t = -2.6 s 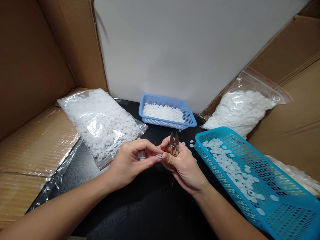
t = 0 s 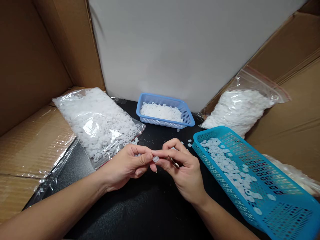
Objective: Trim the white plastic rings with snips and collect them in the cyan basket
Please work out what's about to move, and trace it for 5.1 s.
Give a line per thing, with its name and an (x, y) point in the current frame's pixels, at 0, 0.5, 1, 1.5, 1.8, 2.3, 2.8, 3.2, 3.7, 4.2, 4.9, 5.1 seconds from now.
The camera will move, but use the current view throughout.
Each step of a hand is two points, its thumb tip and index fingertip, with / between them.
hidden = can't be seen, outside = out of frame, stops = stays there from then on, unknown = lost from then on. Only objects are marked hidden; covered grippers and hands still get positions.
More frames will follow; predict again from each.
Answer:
metal thread snips: (174, 162) (164, 148) (160, 150) (159, 155) (159, 156) (160, 158) (160, 156) (160, 157) (159, 159) (176, 145) (175, 158) (173, 158)
white plastic ring: (155, 159) (152, 147) (152, 149) (153, 152) (154, 153) (154, 155) (153, 153) (153, 155) (154, 156) stops
left hand: (160, 152)/(155, 169) (157, 147)/(158, 146) (156, 147)/(157, 147) (157, 152)/(158, 152) (157, 153)/(159, 155) (159, 155)/(158, 161) (157, 151)/(159, 153) (157, 154)/(158, 159) (158, 156)/(158, 160) (159, 159)/(162, 155) (160, 158)/(161, 157) (160, 158)/(160, 153)
right hand: (154, 158)/(150, 152) (166, 153)/(164, 131) (166, 154)/(160, 137) (167, 156)/(157, 141) (166, 157)/(155, 142) (168, 157)/(156, 147) (168, 156)/(155, 145) (167, 157)/(155, 146) (167, 158)/(155, 148) (170, 144)/(164, 139) (155, 155)/(158, 156) (156, 156)/(161, 154)

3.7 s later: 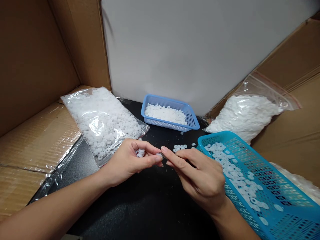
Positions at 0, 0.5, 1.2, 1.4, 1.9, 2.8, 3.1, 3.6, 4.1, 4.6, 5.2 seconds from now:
metal thread snips: (165, 159) (182, 147) (181, 159) (179, 159) (187, 149) (175, 142) (181, 150) (182, 160) (184, 154) (180, 158) (167, 148)
white plastic ring: hidden hidden hidden hidden hidden (158, 146) (161, 152) (162, 156) (163, 156) (161, 161) (155, 146)
left hand: (164, 156)/(163, 161) (165, 160)/(167, 156) (166, 159)/(166, 158) (166, 159)/(165, 154) (153, 135)/(151, 143) (152, 134)/(149, 143) (166, 150)/(159, 161) (167, 151)/(158, 159) (168, 161)/(165, 158) (168, 158)/(168, 155) (161, 144)/(158, 147)
right hand: (173, 159)/(161, 148) (177, 145)/(170, 140) (161, 155)/(163, 157) (162, 156)/(167, 155) (173, 141)/(171, 158) (156, 144)/(154, 142) (160, 152)/(160, 151) (160, 156)/(160, 154) (160, 157)/(163, 156) (161, 155)/(157, 158) (170, 156)/(169, 134)

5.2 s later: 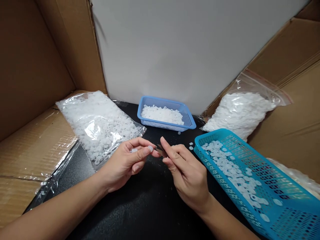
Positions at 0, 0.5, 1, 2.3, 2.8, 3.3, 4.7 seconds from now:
metal thread snips: (162, 151) (159, 151) (159, 152) (159, 159) (159, 160) (158, 162) (169, 155)
handful of white plastic rings: (134, 151) (133, 151) (133, 152) (134, 155) (135, 155) (135, 156) (138, 159)
white plastic ring: (150, 149) (151, 148) (152, 151) (153, 156) (152, 157) (152, 158) (157, 161)
left hand: (156, 147)/(153, 149) (156, 147)/(155, 149) (157, 149)/(157, 150) (158, 156)/(159, 159) (158, 159)/(158, 161) (157, 162)/(155, 163) (157, 164)/(163, 160)
right hand: (165, 158)/(162, 136) (166, 157)/(158, 139) (166, 158)/(158, 140) (168, 159)/(156, 148) (168, 160)/(155, 148) (168, 160)/(155, 150) (157, 161)/(155, 164)

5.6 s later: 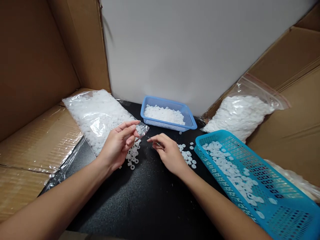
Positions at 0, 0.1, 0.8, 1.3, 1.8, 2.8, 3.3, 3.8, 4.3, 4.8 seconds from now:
metal thread snips: (157, 143) (150, 143) (174, 144) (181, 151) (181, 153) (175, 155) (180, 152) (152, 145) (161, 144) (178, 157)
handful of white plastic rings: hidden hidden (140, 151) (141, 151) (143, 152) (142, 154) (144, 152) (122, 134) (131, 141) (141, 149)
white plastic ring: hidden hidden hidden hidden hidden hidden hidden hidden (147, 144) (160, 153)
left hand: (137, 126)/(139, 123) (132, 124)/(137, 122) (164, 155)/(166, 145) (162, 157)/(161, 156) (168, 163)/(158, 154) (164, 159)/(165, 157) (166, 157)/(160, 161) (125, 116)/(126, 123) (140, 126)/(142, 127) (163, 153)/(159, 156)
right hand: (154, 146)/(147, 144) (148, 144)/(140, 142) (161, 151)/(161, 151) (162, 150)/(161, 147) (161, 154)/(159, 153) (161, 154)/(160, 166) (169, 147)/(164, 170) (148, 145)/(141, 144) (146, 145)/(147, 144) (161, 153)/(160, 149)

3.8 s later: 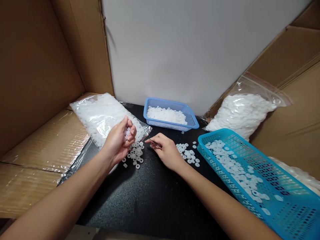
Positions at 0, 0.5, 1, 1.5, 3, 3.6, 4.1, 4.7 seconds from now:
metal thread snips: (155, 145) (164, 143) (181, 154) (182, 157) (179, 150) (172, 144) (166, 145) (167, 148)
handful of white plastic rings: (127, 134) (136, 141) (145, 148) (145, 150) (150, 152) (143, 144) (144, 145) (146, 147)
white plastic ring: hidden (151, 143) (163, 151) (164, 152) (165, 158) (158, 142) (160, 144) (161, 146)
left hand: (129, 117)/(131, 124) (144, 126)/(146, 127) (167, 151)/(162, 154) (168, 153)/(163, 153) (169, 158)/(162, 158) (164, 142)/(163, 139) (165, 145)/(163, 144) (167, 147)/(164, 148)
right hand: (151, 145)/(145, 144) (150, 144)/(151, 143) (165, 151)/(164, 147) (165, 154)/(163, 152) (168, 147)/(164, 148) (174, 150)/(174, 128) (170, 151)/(168, 132) (171, 151)/(167, 134)

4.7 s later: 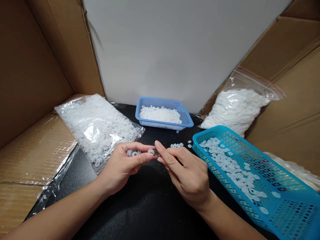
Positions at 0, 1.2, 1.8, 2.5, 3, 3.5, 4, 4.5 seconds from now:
metal thread snips: (157, 154) (158, 155) (158, 155) (158, 157) (157, 158) (160, 158) (185, 158) (168, 154)
white plastic ring: (151, 152) (152, 154) (152, 154) (152, 155) (151, 155) (152, 155) (153, 156) (157, 159)
left hand: (156, 153)/(155, 153) (156, 157)/(155, 156) (158, 156)/(156, 155) (156, 157)/(156, 155) (154, 156)/(155, 156) (156, 155)/(158, 155) (157, 157)/(160, 153) (158, 159)/(161, 155)
right hand: (162, 156)/(155, 139) (163, 158)/(157, 139) (164, 157)/(157, 139) (164, 158)/(156, 142) (166, 158)/(156, 146) (169, 156)/(156, 142) (169, 153)/(166, 145) (158, 157)/(157, 162)

